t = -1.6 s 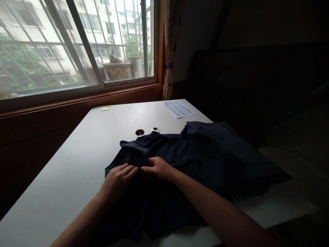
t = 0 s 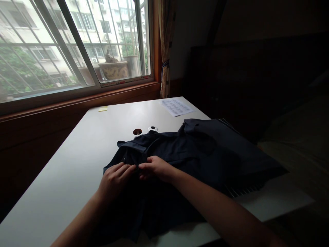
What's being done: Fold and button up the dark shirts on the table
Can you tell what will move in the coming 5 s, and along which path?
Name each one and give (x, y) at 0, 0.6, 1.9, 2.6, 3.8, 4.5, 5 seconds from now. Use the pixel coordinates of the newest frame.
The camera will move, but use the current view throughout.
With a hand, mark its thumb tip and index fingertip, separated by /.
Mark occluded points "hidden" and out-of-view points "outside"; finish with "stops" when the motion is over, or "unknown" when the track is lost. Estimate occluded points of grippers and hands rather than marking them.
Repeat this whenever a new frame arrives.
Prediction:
left hand: (132, 172)/(136, 168) (136, 170)/(138, 168) (127, 166)/(130, 163) (119, 167)/(124, 160) (136, 166)/(137, 170) (137, 167)/(136, 167) (138, 168)/(138, 168)
right hand: (138, 167)/(139, 168) (138, 165)/(140, 166) (139, 163)/(141, 165) (156, 141)/(156, 144) (140, 167)/(137, 164) (143, 167)/(141, 162) (145, 168)/(146, 167)

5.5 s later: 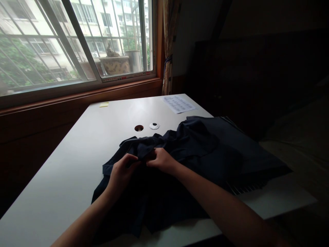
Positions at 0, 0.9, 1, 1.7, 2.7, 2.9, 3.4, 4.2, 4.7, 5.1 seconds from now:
left hand: (139, 162)/(137, 162) (138, 162)/(139, 160) (138, 162)/(140, 160) (140, 165)/(138, 161) (130, 163)/(133, 158) (134, 166)/(137, 155) (151, 171)/(146, 177) (142, 163)/(139, 172) (142, 164)/(143, 171) (143, 164)/(144, 165)
right hand: (147, 164)/(144, 161) (144, 166)/(142, 164) (144, 165)/(143, 163) (144, 164)/(142, 161) (160, 136)/(161, 137) (153, 142)/(156, 141) (149, 147)/(151, 147) (143, 164)/(146, 161) (145, 160)/(146, 160) (146, 161)/(146, 161)

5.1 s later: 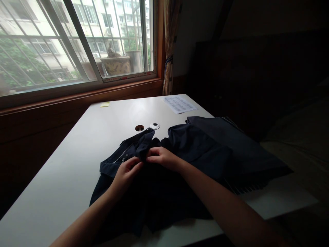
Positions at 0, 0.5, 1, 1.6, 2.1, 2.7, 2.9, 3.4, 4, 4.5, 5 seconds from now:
left hand: (143, 164)/(144, 165) (143, 164)/(142, 170) (143, 164)/(142, 166) (144, 166)/(144, 165) (142, 166)/(142, 166) (141, 170)/(141, 172) (137, 167)/(139, 162) (148, 173)/(151, 169) (145, 165)/(141, 173) (143, 164)/(141, 171) (143, 167)/(143, 168)
right hand: (147, 161)/(147, 160) (147, 166)/(148, 163) (148, 164)/(148, 163) (146, 163)/(146, 162) (148, 157)/(150, 156) (160, 134)/(162, 136) (158, 137)/(159, 138) (146, 152)/(149, 151) (147, 151)/(151, 153) (146, 163)/(143, 162) (147, 162)/(145, 162)

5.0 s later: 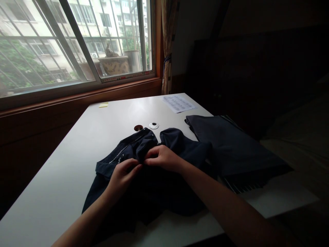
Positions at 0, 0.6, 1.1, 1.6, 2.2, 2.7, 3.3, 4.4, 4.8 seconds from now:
left hand: (142, 167)/(141, 168) (140, 169)/(143, 170) (141, 173)/(139, 172) (130, 166)/(134, 162) (144, 168)/(144, 168) (139, 163)/(140, 165) (141, 164)/(141, 168) (142, 170)/(144, 169) (139, 171)/(140, 171)
right hand: (146, 163)/(144, 162) (146, 164)/(146, 162) (162, 131)/(163, 133) (149, 146)/(152, 144) (149, 145)/(155, 141) (142, 163)/(143, 162) (145, 164)/(148, 164) (147, 164)/(147, 165) (152, 144)/(152, 145)

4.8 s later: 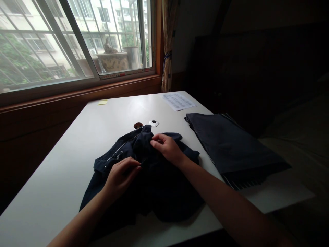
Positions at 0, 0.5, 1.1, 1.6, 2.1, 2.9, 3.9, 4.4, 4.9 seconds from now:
dark navy button-up shirt: (145, 178) (146, 176) (146, 181) (143, 179) (142, 178) (142, 179) (142, 179) (145, 176) (133, 168)
left hand: (139, 168)/(140, 168) (137, 166)/(138, 159) (151, 170)/(149, 169) (143, 162)/(145, 162) (141, 161)/(142, 162) (141, 161)/(141, 163) (139, 161)/(136, 162) (133, 168)/(129, 170) (65, 144)/(60, 146)
right hand: (152, 142)/(152, 143) (159, 132)/(160, 133) (146, 150)/(147, 148) (144, 160)/(148, 155) (148, 157)/(145, 158) (146, 158)/(145, 159) (148, 156)/(148, 156) (176, 121)/(175, 122) (201, 118)/(199, 117)

